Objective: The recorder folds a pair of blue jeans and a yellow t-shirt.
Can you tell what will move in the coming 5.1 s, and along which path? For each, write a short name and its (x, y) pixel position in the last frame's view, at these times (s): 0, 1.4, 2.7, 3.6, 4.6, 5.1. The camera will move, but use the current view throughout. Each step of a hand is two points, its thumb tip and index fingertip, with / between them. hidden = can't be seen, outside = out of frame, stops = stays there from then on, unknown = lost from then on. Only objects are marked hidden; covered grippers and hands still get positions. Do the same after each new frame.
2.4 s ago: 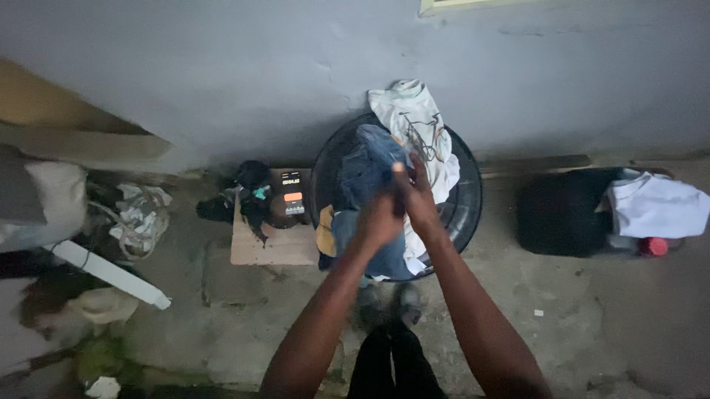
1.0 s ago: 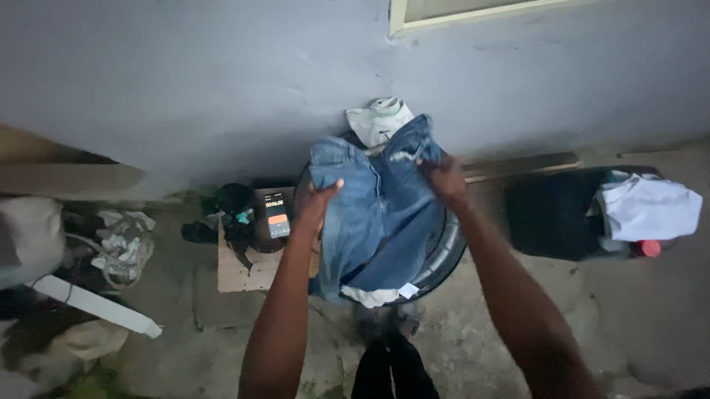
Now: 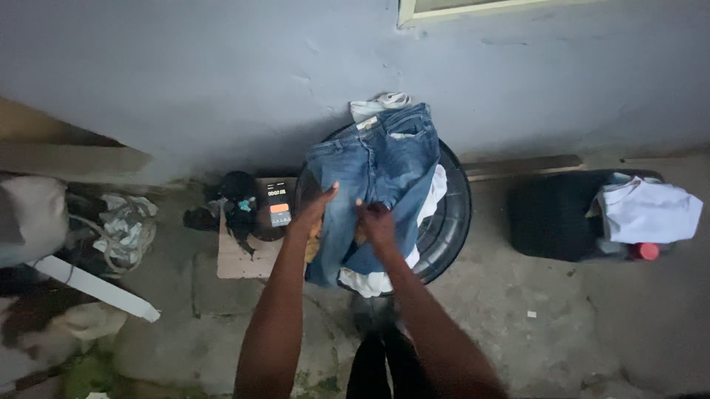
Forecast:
blue jeans: (372, 183) (376, 183) (383, 211) (371, 207) (376, 212) (372, 206)
left hand: (333, 186)/(339, 188) (334, 217)/(331, 224) (314, 235)/(321, 221) (308, 234)/(317, 230) (340, 265)/(335, 247) (342, 241)/(332, 228)
right hand: (354, 206)/(360, 218) (397, 196)/(385, 189) (382, 244)/(372, 244) (370, 262)/(367, 267) (380, 269)/(389, 267) (405, 237)/(424, 232)

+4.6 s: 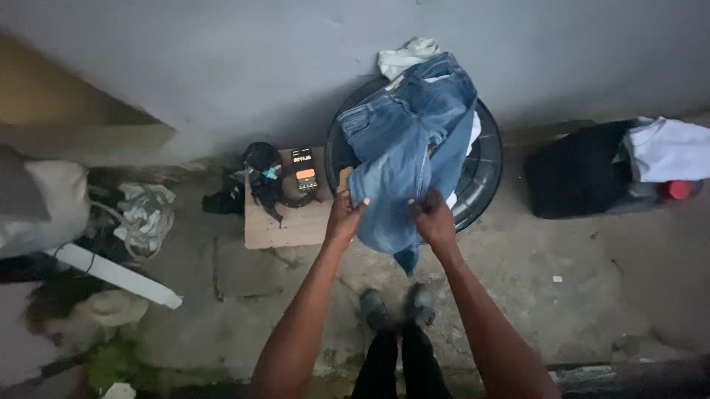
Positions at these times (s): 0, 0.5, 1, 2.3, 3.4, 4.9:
blue jeans: (408, 150) (405, 141) (402, 135) (409, 144) (409, 138) (415, 143)
left hand: (374, 203)/(367, 190) (377, 175)/(366, 164) (425, 181)/(418, 168) (403, 159)/(407, 174) (454, 163)/(440, 174) (416, 196)/(414, 171)
right hand: (413, 205)/(421, 206) (438, 171)/(456, 168) (440, 168)/(442, 167) (467, 160)/(450, 157) (469, 137)/(465, 154) (475, 139)/(460, 138)

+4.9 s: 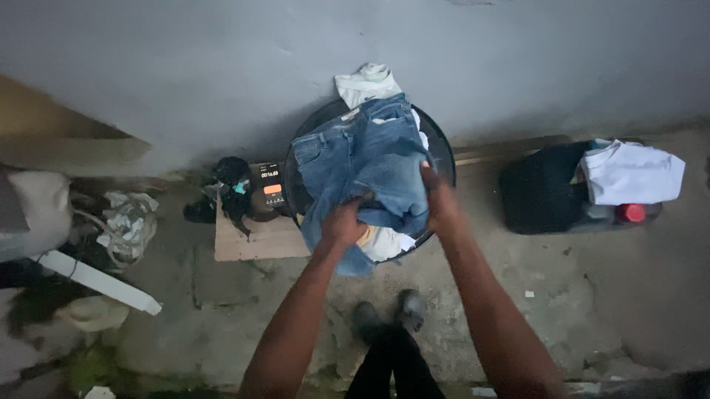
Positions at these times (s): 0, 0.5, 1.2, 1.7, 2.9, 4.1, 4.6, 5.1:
blue jeans: (362, 172) (361, 176) (356, 181) (355, 180) (352, 176) (342, 179) (340, 171) (345, 169)
left hand: (366, 223)/(366, 198) (390, 209)/(383, 190) (376, 202)/(381, 193) (385, 205)/(382, 196) (335, 180)/(332, 190) (283, 128)/(276, 136) (290, 119)/(282, 116) (358, 146)/(356, 137)
right hand: (413, 171)/(403, 168) (422, 174)/(418, 171) (407, 194)/(394, 196) (418, 194)/(411, 193) (395, 161)/(411, 150) (316, 120)/(336, 116) (357, 113)/(361, 95) (401, 138)/(409, 144)

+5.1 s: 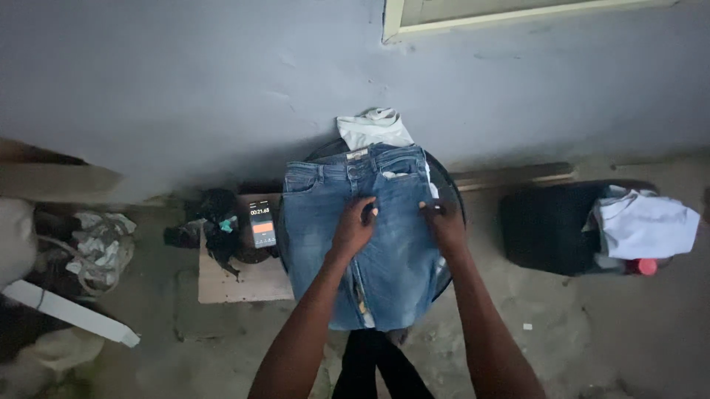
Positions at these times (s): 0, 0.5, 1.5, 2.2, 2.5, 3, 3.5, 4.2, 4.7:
blue jeans: (362, 233) (347, 236) (342, 236) (346, 231) (344, 226) (342, 238) (333, 241) (342, 233) (338, 239)
left hand: (376, 210)/(373, 197) (359, 213)/(366, 201) (318, 198)/(310, 188) (316, 187)/(307, 186) (311, 208)/(306, 206) (325, 256)/(328, 255) (311, 249)/(322, 242) (326, 277)/(329, 264) (308, 265)/(307, 252)
right hand: (423, 205)/(429, 207) (356, 192)/(361, 180) (353, 196)/(372, 192) (368, 188)/(378, 187) (371, 205)/(382, 206) (372, 270)/(374, 259) (321, 316)/(322, 296) (362, 261)/(351, 267) (335, 299)/(345, 281)

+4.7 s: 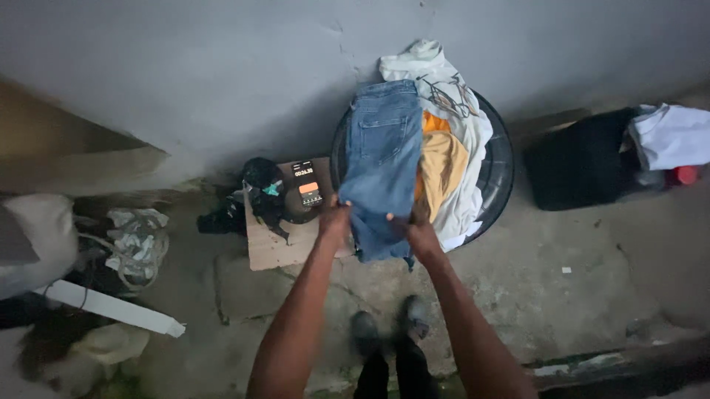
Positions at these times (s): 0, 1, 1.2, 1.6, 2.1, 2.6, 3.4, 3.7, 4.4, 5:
blue jeans: (383, 168) (381, 174) (381, 171) (381, 175) (395, 194) (427, 207) (428, 135) (419, 154) stops
left hand: (353, 202)/(349, 193) (354, 219)/(349, 210) (356, 191)/(345, 183) (359, 176)/(369, 182) (373, 168)/(386, 176) (410, 216)/(417, 205) (403, 116)/(396, 95) (390, 120)/(378, 109) (406, 174)/(398, 178) (410, 203)/(408, 203)
right hand: (390, 216)/(396, 204) (408, 216)/(415, 213) (397, 188)/(412, 183) (404, 192)/(398, 193) (416, 218)/(407, 207) (456, 208)/(451, 210) (455, 112)/(454, 115) (436, 108)/(436, 123) (456, 133)/(460, 139) (461, 198)/(464, 188)

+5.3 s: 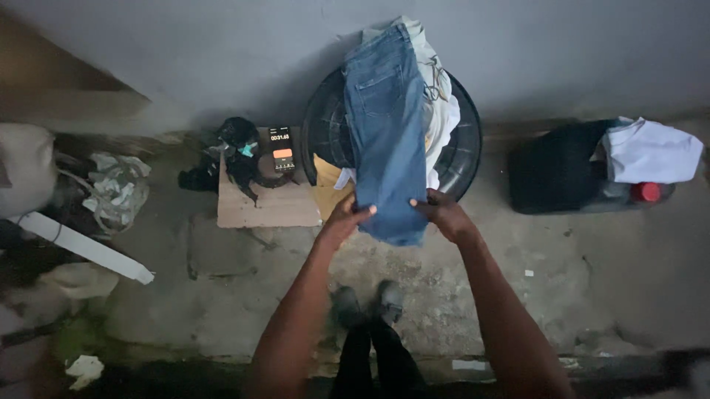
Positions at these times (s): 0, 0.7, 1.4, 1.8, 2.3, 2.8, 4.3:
blue jeans: (387, 135) (384, 134) (386, 145) (384, 155) (395, 186) (400, 196) (410, 222)
left hand: (373, 207)/(372, 189) (359, 194)/(359, 187) (373, 233)/(365, 221) (379, 263)/(378, 251) (374, 264)/(381, 250) (392, 274)/(396, 265) (397, 318)/(393, 298)
right hand: (413, 200)/(409, 195) (406, 207)/(412, 211) (401, 248)/(400, 240) (398, 252)/(392, 238) (392, 294)/(395, 264) (411, 305)/(410, 276) (471, 324)/(436, 316)

